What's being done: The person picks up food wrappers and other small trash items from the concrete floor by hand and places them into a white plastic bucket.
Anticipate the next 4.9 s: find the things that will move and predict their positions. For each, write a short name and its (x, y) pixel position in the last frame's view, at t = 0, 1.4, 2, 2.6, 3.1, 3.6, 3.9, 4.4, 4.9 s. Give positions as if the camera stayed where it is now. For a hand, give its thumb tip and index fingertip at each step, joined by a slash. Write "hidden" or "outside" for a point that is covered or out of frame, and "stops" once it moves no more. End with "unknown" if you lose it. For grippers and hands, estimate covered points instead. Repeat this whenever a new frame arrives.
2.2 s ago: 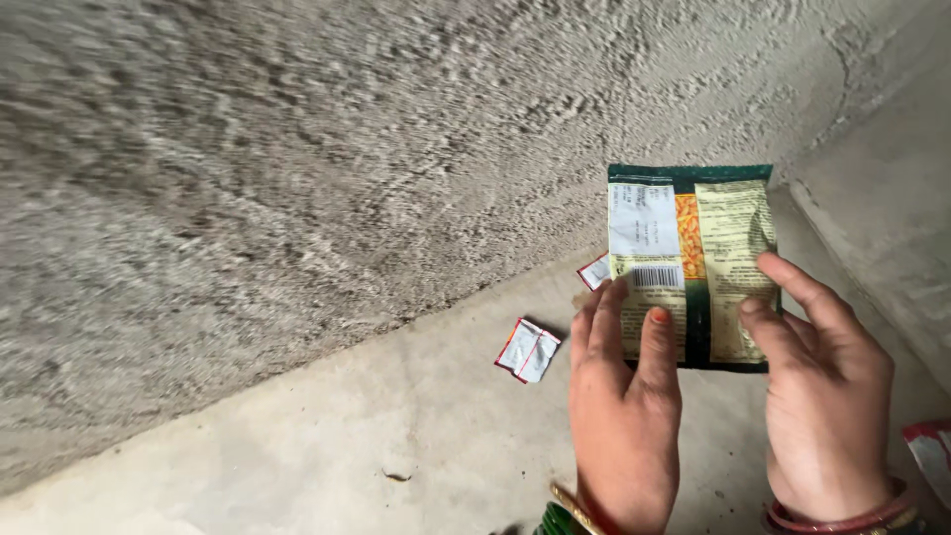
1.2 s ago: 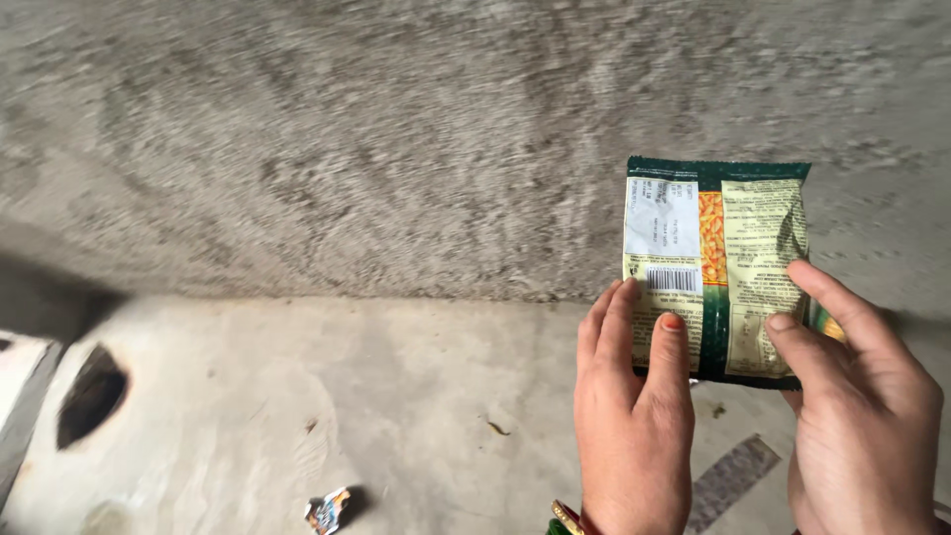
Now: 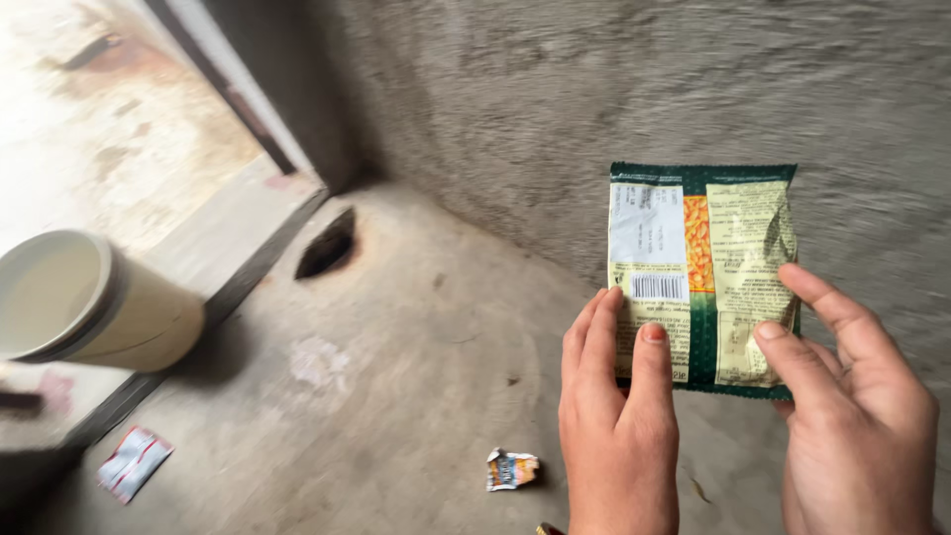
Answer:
green snack packet with pale yellow back label: (701, 279) (246, 250) (5, 317) outside outside outside outside outside (11, 207)
left hand: (648, 327)/(613, 291) (238, 305)/(245, 293) (19, 368)/(60, 350) outside outside/(26, 278) outside/(2, 234) outside/(30, 235) outside/(37, 230) outside/(46, 231)
right hand: (763, 336)/(785, 278) (344, 247)/(343, 209) (137, 302)/(142, 260) (61, 301)/(66, 262) (83, 222)/(87, 193) (52, 185)/(57, 158) (68, 187)/(87, 166) (77, 182)/(100, 173) (82, 147)/(116, 146)

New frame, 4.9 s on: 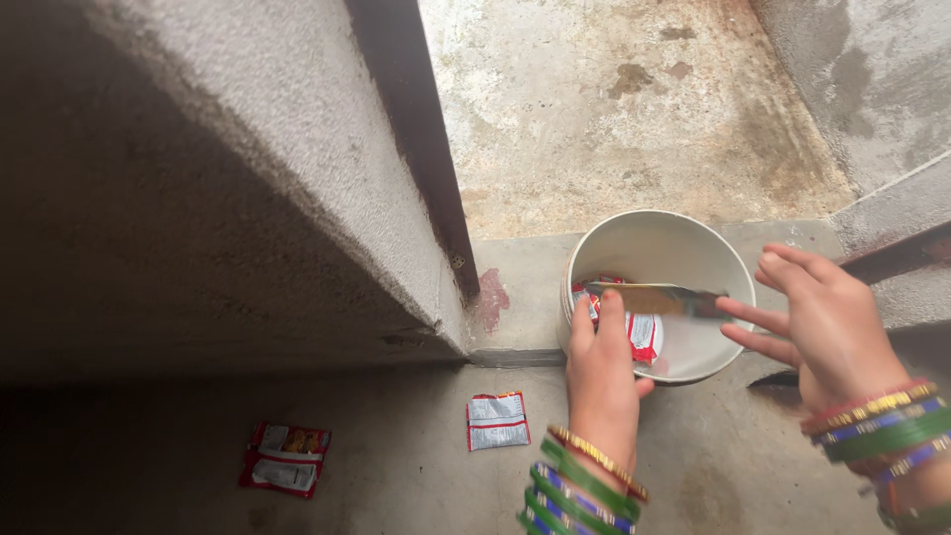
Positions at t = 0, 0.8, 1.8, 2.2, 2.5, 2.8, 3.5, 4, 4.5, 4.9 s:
green snack packet with pale yellow back label: (654, 302) (632, 399) (632, 399) (632, 399) (632, 399) hidden hidden hidden hidden hidden
left hand: (607, 289)/(595, 297) (862, 383)/(855, 361) outside outside unknown
right hand: (773, 261)/(768, 254) outside/(935, 389) outside outside unknown

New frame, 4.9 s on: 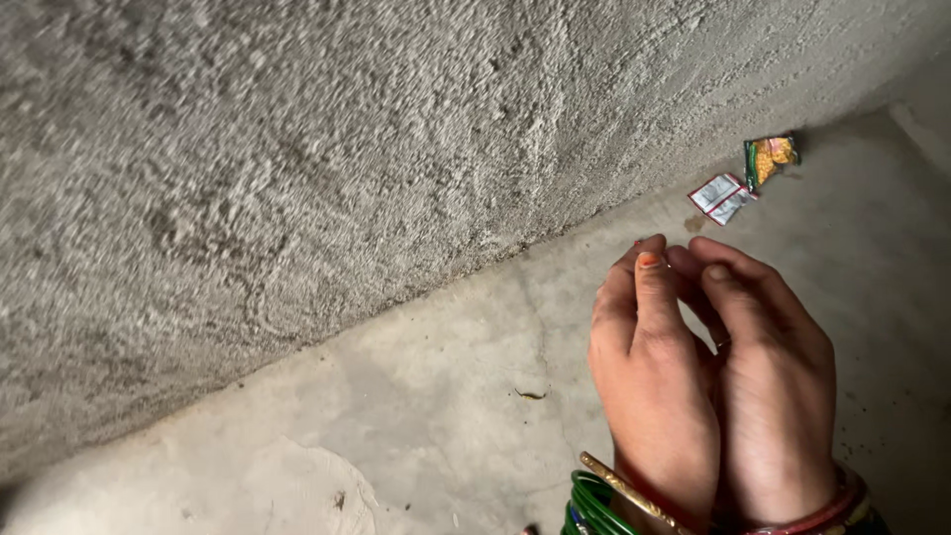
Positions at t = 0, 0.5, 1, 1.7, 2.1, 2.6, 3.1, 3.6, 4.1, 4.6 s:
torn orange and green snack packet: (771, 159) (771, 159) (771, 159) (771, 159) (771, 159) (771, 159) (771, 159) (771, 159) (773, 162) (796, 160)
left hand: (646, 263)/(662, 247) (690, 204)/(704, 203) (766, 190)/(755, 189) (888, 156)/(861, 159) (869, 132)/(843, 136) (837, 127)/(810, 131) (800, 156)/(767, 160) (778, 167)/(739, 170) (782, 179)/(742, 181) (800, 179)/(762, 179)
right hand: (725, 280)/(696, 250) (753, 229)/(726, 212) (851, 196)/(828, 182) outside (937, 120)/(922, 110) (894, 115)/(882, 110) (824, 156)/(826, 147) (781, 161)/(802, 147) (776, 167)/(789, 152) (801, 179)/(822, 158)

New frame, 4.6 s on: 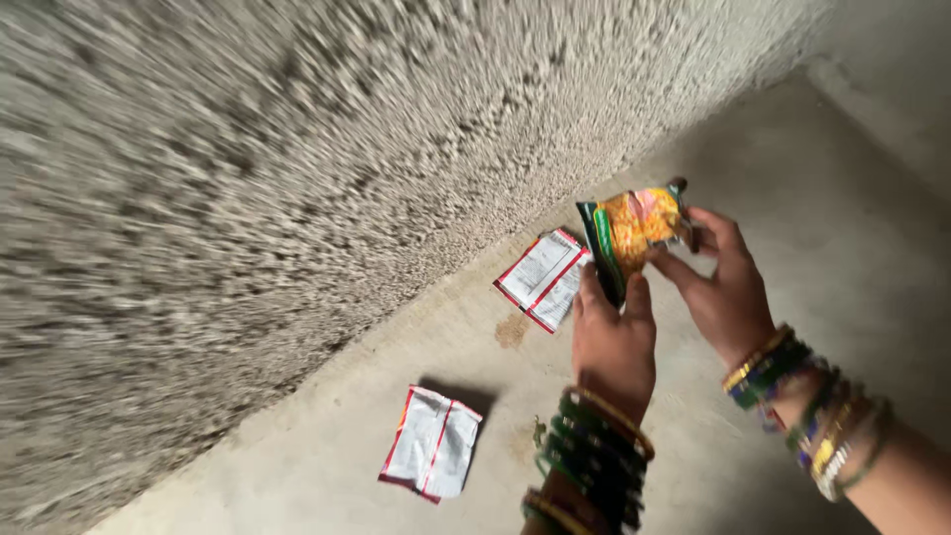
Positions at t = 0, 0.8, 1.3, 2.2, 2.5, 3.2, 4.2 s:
torn orange and green snack packet: (635, 230) (594, 213) hidden hidden hidden hidden hidden
left hand: (637, 276)/(586, 264) (455, 436)/(389, 316) unknown
right hand: (654, 258)/(686, 213) (801, 345)/(832, 132) unknown

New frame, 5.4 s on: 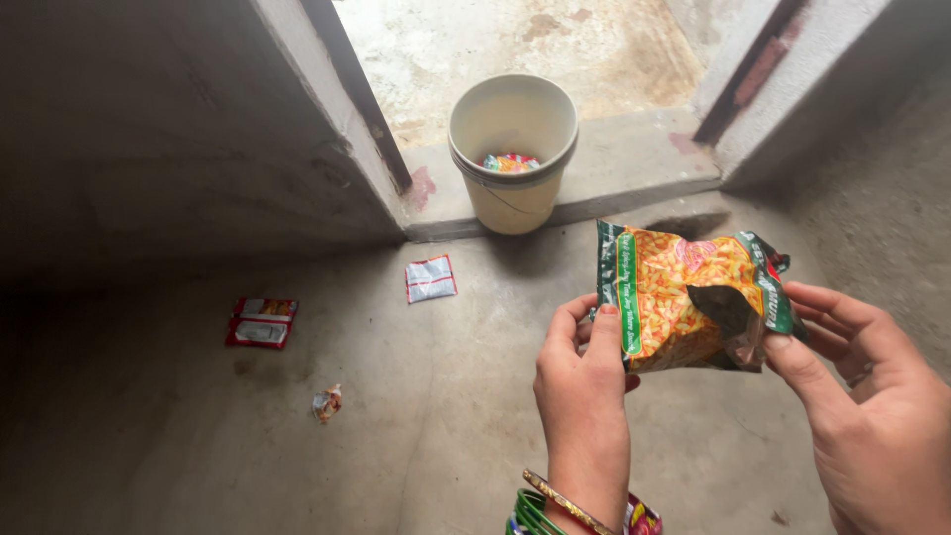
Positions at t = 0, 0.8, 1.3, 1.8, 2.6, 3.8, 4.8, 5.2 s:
torn orange and green snack packet: (691, 297) (629, 169) (552, 103) (559, 90) (582, 124) (543, 144) stops
left hand: (605, 308)/(605, 301) (567, 184)/(568, 190) (502, 119)/(515, 129) (518, 101)/(533, 109) (564, 107)/(577, 126) (623, 103)/(640, 116) (798, 195)/(815, 212) outside
right hand: (773, 342)/(790, 294) (692, 201)/(706, 172) (601, 136)/(625, 112) (608, 109)/(626, 90) (641, 96)/(650, 88) (671, 122)/(673, 120) (845, 237)/(845, 227) outside

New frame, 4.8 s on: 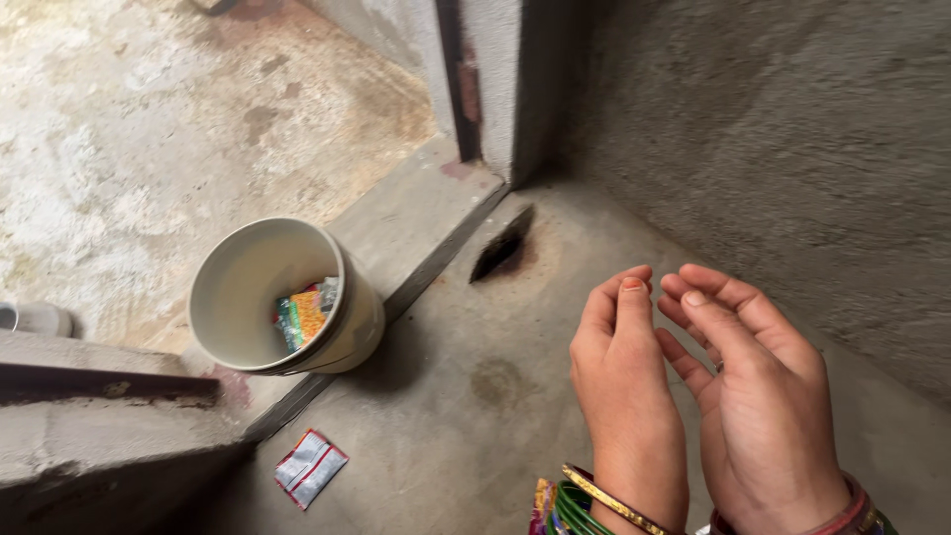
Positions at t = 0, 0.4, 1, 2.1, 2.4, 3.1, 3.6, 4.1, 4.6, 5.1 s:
left hand: (625, 282)/(647, 271) (875, 318)/(881, 312) outside outside outside outside outside outside outside outside
right hand: (699, 301)/(685, 276) (940, 354)/(905, 322) outside outside outside outside outside outside unknown

